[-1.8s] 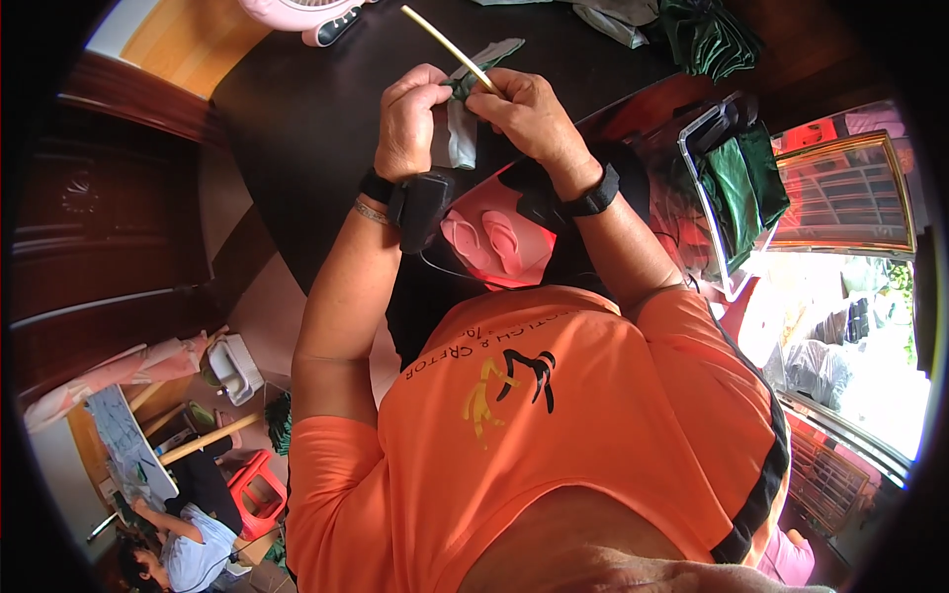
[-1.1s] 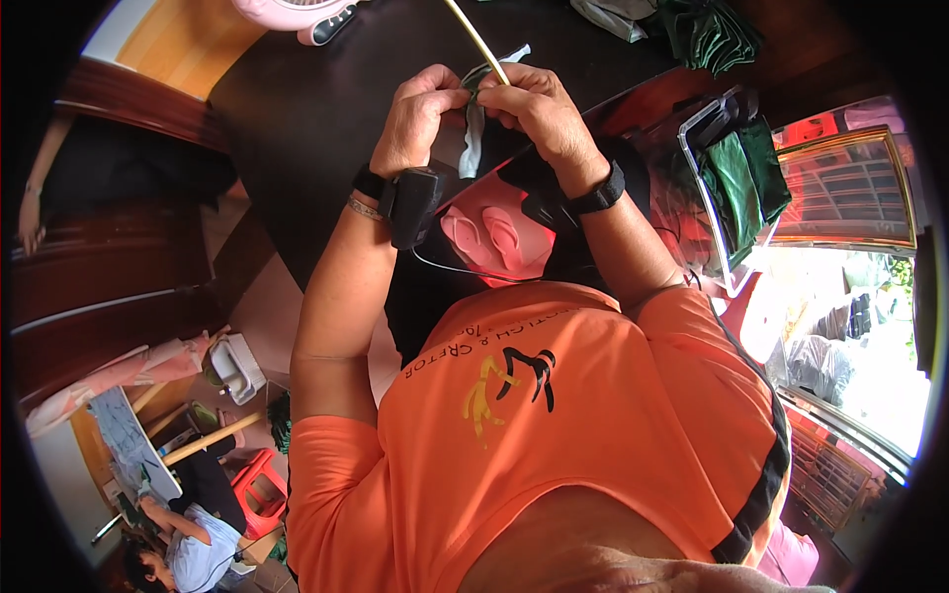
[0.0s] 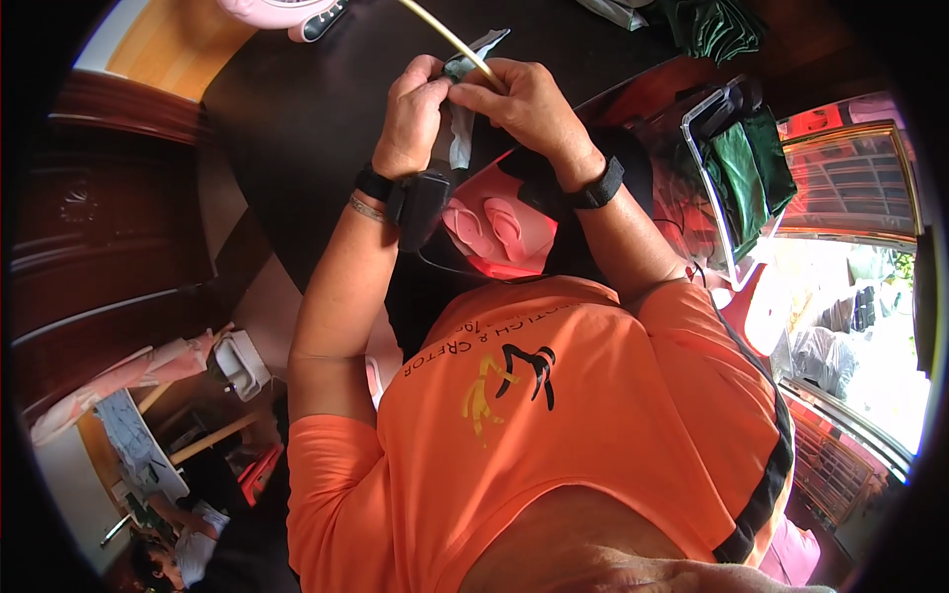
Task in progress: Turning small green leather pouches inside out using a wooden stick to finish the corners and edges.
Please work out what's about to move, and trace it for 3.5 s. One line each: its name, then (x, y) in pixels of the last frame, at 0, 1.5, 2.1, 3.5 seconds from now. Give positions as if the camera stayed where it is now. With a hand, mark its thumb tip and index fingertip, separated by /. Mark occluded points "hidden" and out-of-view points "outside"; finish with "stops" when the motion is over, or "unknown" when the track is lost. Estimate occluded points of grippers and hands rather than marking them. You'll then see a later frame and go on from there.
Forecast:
wooden stick: (461, 46) (454, 60) (440, 69) (471, 51)
left hand: (446, 80)/(453, 81) (454, 77)/(468, 73) (425, 77)/(440, 63) (438, 90)/(459, 67)
right hand: (459, 91)/(468, 94) (460, 104)/(477, 89) (459, 110)/(468, 97) (497, 83)/(496, 72)

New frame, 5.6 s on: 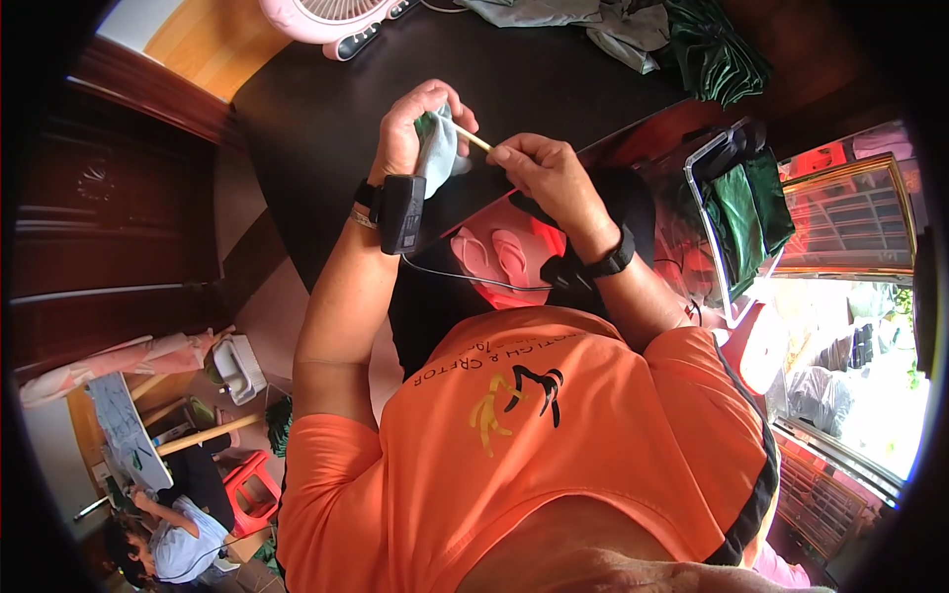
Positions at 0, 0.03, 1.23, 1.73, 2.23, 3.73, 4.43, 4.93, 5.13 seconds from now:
wooden stick: (477, 141) (476, 138) (481, 127) (472, 134) (470, 124) hidden hidden (509, 120) (513, 119)
green pouch with gray lining: (436, 145) (436, 143) (454, 110) (439, 106) (405, 100) (460, 96) (497, 107) (475, 108) (490, 103)
left hand: (439, 95)/(455, 108) (436, 92)/(453, 103) (408, 80)/(447, 70) (450, 105)/(451, 87) (390, 74)/(415, 69) (439, 101)/(435, 88) (483, 132)/(494, 128) (432, 96)/(451, 80) (455, 118)/(476, 108)
right hand: (499, 155)/(495, 159) (494, 156)/(487, 161) (496, 151)/(492, 141) (486, 151)/(479, 155) (500, 155)/(499, 140) (503, 145)/(496, 149) (521, 119)/(510, 121) (522, 138)/(515, 141) (531, 128)/(521, 132)

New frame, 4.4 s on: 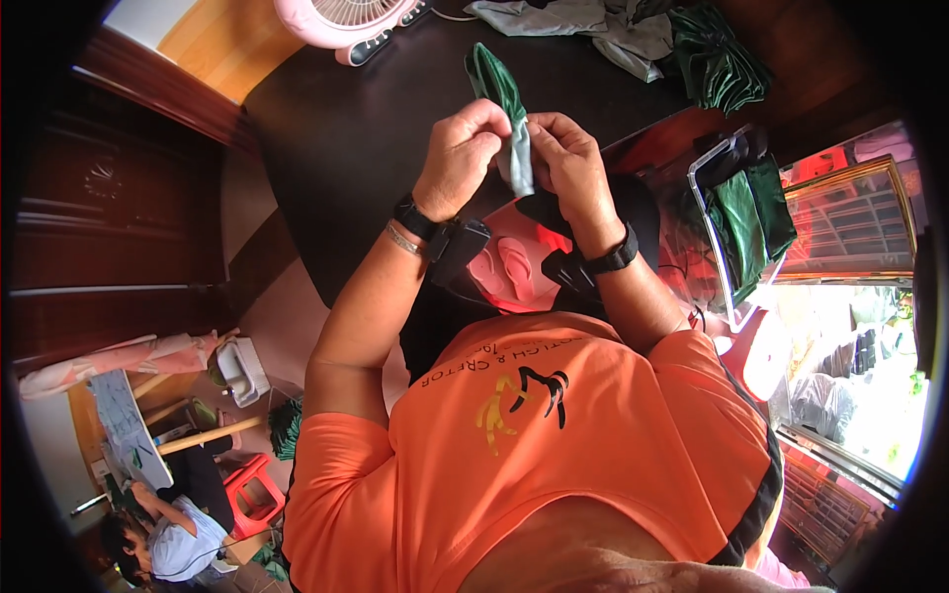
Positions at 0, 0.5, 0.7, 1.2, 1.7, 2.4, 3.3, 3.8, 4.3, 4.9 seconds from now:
wooden stick: hidden (518, 127) (522, 126) (533, 124) (507, 151) (581, 106) (561, 87) (536, 101) (559, 94) (521, 121)
green pouch with gray lining: (507, 114) (486, 115) (501, 110) (501, 112) (480, 147) (452, 119) (529, 141) (512, 132) (530, 142) (512, 147)
left hand: (493, 139)/(504, 134) (444, 102)/(463, 87) (467, 124)/(487, 115) (469, 134)/(493, 134) (439, 117)/(447, 121) (406, 115)/(409, 97) (527, 151)/(526, 121) (494, 130)/(491, 119) (512, 140)/(514, 133) (482, 132)/(480, 135)
right hand: (530, 127)/(520, 128) (531, 145)/(524, 148) (540, 135)/(530, 139) (540, 137)/(533, 134) (521, 166)/(518, 156) (553, 150)/(553, 147) (538, 131)/(531, 120) (518, 163)/(525, 138) (544, 154)/(537, 135) (534, 170)/(518, 171)

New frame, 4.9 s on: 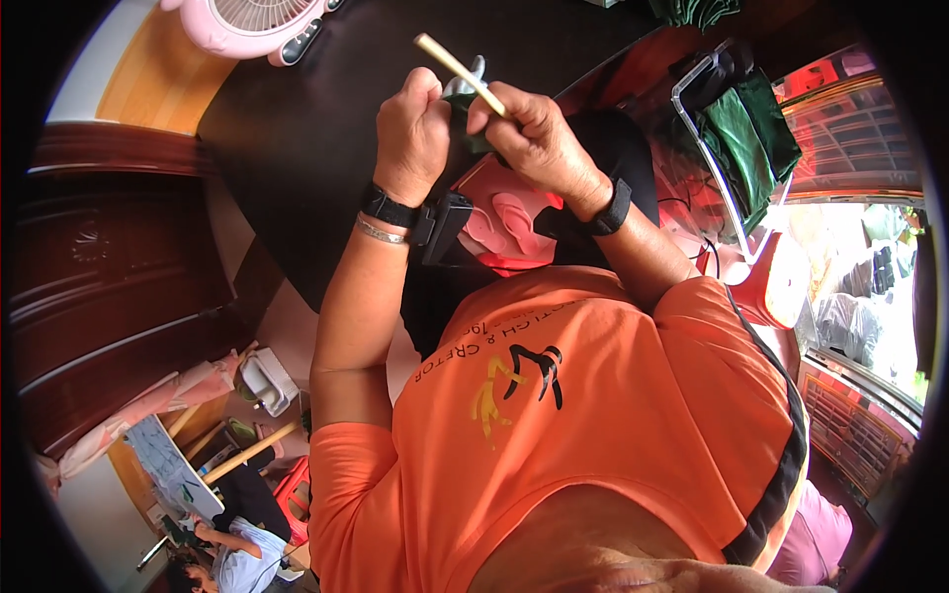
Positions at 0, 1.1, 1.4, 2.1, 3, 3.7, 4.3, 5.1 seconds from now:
wooden stick: (467, 77) (558, 101) (532, 108) (468, 156) (450, 144) (452, 131) (485, 154) (473, 131)
green pouch with gray lining: (466, 107) (474, 142) (472, 179) (454, 216) (439, 208) (427, 185) (445, 198) (458, 240)
left hand: (432, 99)/(430, 103) (452, 168)/(450, 146) (432, 181)/(457, 157) (416, 205)/(439, 173) (428, 201)/(427, 198) (431, 204)/(425, 203) (397, 209)/(403, 186) (420, 214)/(428, 199)
right hand: (494, 126)/(476, 131) (532, 71)/(506, 69) (506, 190)/(500, 183) (482, 237)/(499, 221) (454, 231)/(463, 215) (452, 203)/(455, 188) (462, 202)/(472, 191) (449, 220)/(445, 203)

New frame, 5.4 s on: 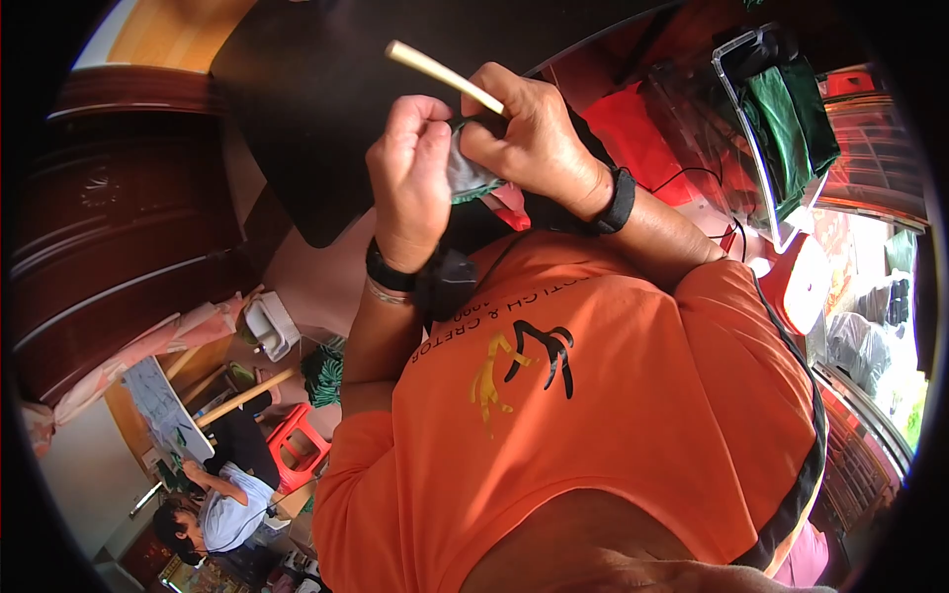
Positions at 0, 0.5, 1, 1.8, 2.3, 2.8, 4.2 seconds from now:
wooden stick: (454, 80) (485, 57) (461, 71) (498, 57) (463, 183) (468, 101) (447, 113)
green pouch with gray lining: (467, 165) (450, 152) (463, 154) (448, 148) (458, 139) (402, 129) (407, 109)
left hand: (439, 124)/(446, 113) (416, 125)/(434, 108) (436, 123)/(436, 124) (412, 136)/(436, 113) (438, 128)/(440, 98) (366, 131)/(377, 86) (402, 118)/(371, 79)
right hand: (472, 132)/(473, 113) (463, 135)/(448, 113) (481, 126)/(481, 110) (462, 140)/(454, 122) (470, 122)/(483, 113) (492, 125)/(488, 103) (476, 114)/(472, 144)

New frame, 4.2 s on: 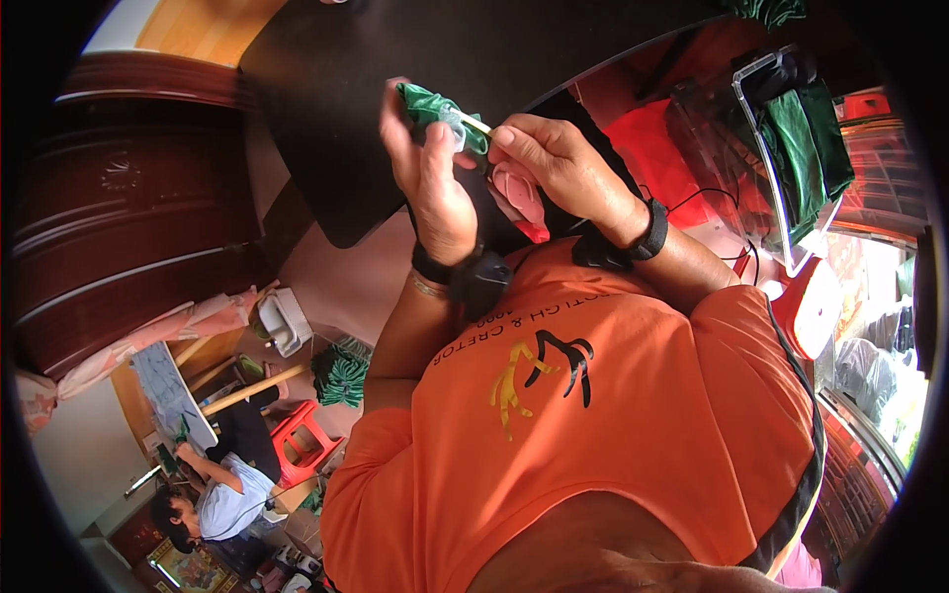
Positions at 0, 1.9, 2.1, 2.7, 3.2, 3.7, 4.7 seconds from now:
wooden stick: (476, 125) (494, 113) (497, 122) (501, 137) (518, 120) (523, 114) (505, 129)
green pouch with gray lining: (437, 119) (464, 111) (456, 104) (464, 119) (482, 103) (488, 102) (468, 123)
left hand: (433, 126)/(404, 86) (473, 127)/(471, 108) (467, 125)/(464, 92) (428, 125)/(441, 94) (472, 124)/(493, 103) (470, 121)/(476, 91) (417, 106)/(429, 92)
right hand: (504, 128)/(499, 156) (517, 126)/(512, 142) (522, 128)/(515, 144) (526, 143)/(523, 165) (533, 120)/(525, 143) (539, 117)/(534, 144) (528, 133)/(526, 161)

